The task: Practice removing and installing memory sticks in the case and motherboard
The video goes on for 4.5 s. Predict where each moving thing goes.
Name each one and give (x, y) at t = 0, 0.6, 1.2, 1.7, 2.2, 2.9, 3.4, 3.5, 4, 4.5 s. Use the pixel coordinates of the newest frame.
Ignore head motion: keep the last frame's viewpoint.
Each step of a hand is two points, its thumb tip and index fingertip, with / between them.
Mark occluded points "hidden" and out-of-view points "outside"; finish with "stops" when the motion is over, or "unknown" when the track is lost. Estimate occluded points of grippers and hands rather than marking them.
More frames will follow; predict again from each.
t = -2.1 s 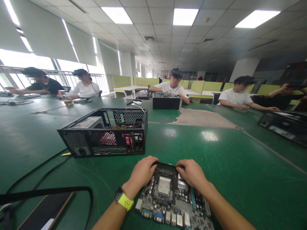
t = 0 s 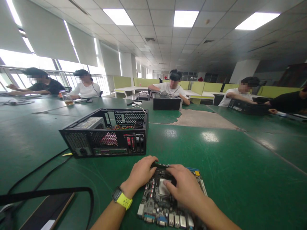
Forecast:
black open computer case: (109, 133) (109, 133) (108, 132) (127, 143) (184, 176) (180, 176) stops
loose motherboard: (173, 198) (197, 188) (266, 162) (259, 150) stops
dark memory stick: (164, 167) (244, 149) stops
thin white cable: (139, 107) (139, 107) (139, 107) (139, 107) (154, 116) (177, 128) (174, 128) (174, 128) (175, 126) (198, 139)
left hand: (154, 168)/(158, 162) (151, 161)/(154, 158) (148, 129)/(141, 132) (181, 148)/(172, 150) (211, 149)/(198, 148) (169, 127)/(168, 126) (168, 127)/(166, 127) (169, 127)/(167, 127) (167, 127)/(166, 126) (170, 146)/(168, 143)
right hand: (166, 182)/(166, 171) (174, 206)/(169, 180) (249, 167)/(246, 155) (215, 133)/(220, 143) (183, 129)/(183, 129) (184, 129)/(180, 128) (178, 128)/(179, 133) (179, 128)/(180, 133) (180, 128)/(181, 133) (177, 152)/(180, 152)

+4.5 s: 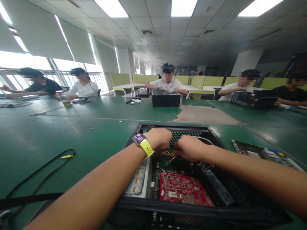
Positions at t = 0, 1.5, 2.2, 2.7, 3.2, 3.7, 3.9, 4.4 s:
black open computer case: (181, 178) (148, 151) (103, 128) (117, 131) stops
loose motherboard: (266, 155) (266, 155) (266, 155) (284, 166) (266, 158) (224, 200) outside (220, 223)
dark memory stick: (247, 145) (247, 145) (247, 145) (247, 145) (247, 145) (247, 145) (247, 145) (173, 174)
thin white cable: (199, 138) (153, 131) hidden hidden hidden hidden hidden hidden
right hand: (177, 152)/(180, 152) (149, 168)/(160, 164) (96, 131)/(105, 124) (241, 153)/(245, 153) (272, 163)/(275, 162) (223, 203)/(222, 187) outside/(214, 201) (186, 178)/(183, 177)

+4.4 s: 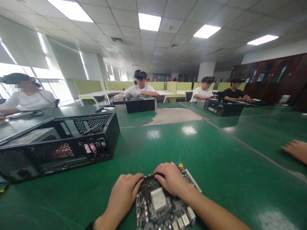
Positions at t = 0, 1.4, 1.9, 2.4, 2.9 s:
black open computer case: (60, 143) (60, 143) (60, 143) (56, 141) (71, 145)
loose motherboard: (166, 201) (167, 195) (193, 153) (208, 146) (220, 140)
dark memory stick: (149, 178) (207, 133) stops
left hand: (141, 180)/(144, 180) (138, 184)/(141, 183) (129, 168)/(126, 177) (106, 135)/(97, 131) (120, 138)/(114, 142)

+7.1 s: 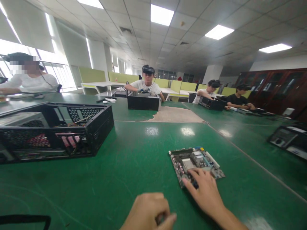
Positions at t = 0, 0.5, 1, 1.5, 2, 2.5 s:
loose motherboard: (195, 165) (167, 199) (168, 201) (169, 197) (203, 146) (214, 139)
dark memory stick: (182, 152) (160, 171) (161, 169) (204, 132) stops
left hand: (168, 199)/(165, 204) (151, 174)/(152, 175) (150, 171)/(149, 173) (150, 170)/(148, 172) (140, 155)/(139, 155) (101, 140)/(99, 144)
right hand: (186, 181)/(188, 172) (166, 170)/(164, 168) (167, 166)/(167, 166) (146, 229)/(141, 207) (200, 159)/(201, 150) (210, 136)/(211, 134)

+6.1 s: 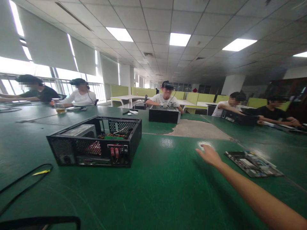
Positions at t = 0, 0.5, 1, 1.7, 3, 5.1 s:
loose motherboard: (253, 164) (254, 165) (226, 202) (206, 225) (201, 227) (272, 174)
dark memory stick: (236, 153) (236, 153) (236, 153) (187, 187) (180, 189) hidden
right hand: (198, 149)/(201, 146) (242, 169)/(247, 167) outside/(206, 218) (203, 194)/(198, 187) (197, 187)/(196, 189) (228, 158)/(227, 155)

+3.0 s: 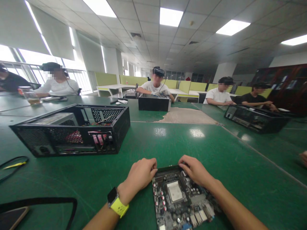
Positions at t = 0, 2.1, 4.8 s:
black open computer case: (76, 130) (80, 130) (64, 130)
loose motherboard: (182, 195) (245, 149) (245, 149)
dark memory stick: (168, 169) hidden (213, 134)
left hand: (155, 170)/(154, 171) (119, 129)/(115, 130) unknown
right hand: (181, 164)/(180, 167) (211, 139)/(211, 137) (103, 134)/(110, 124)

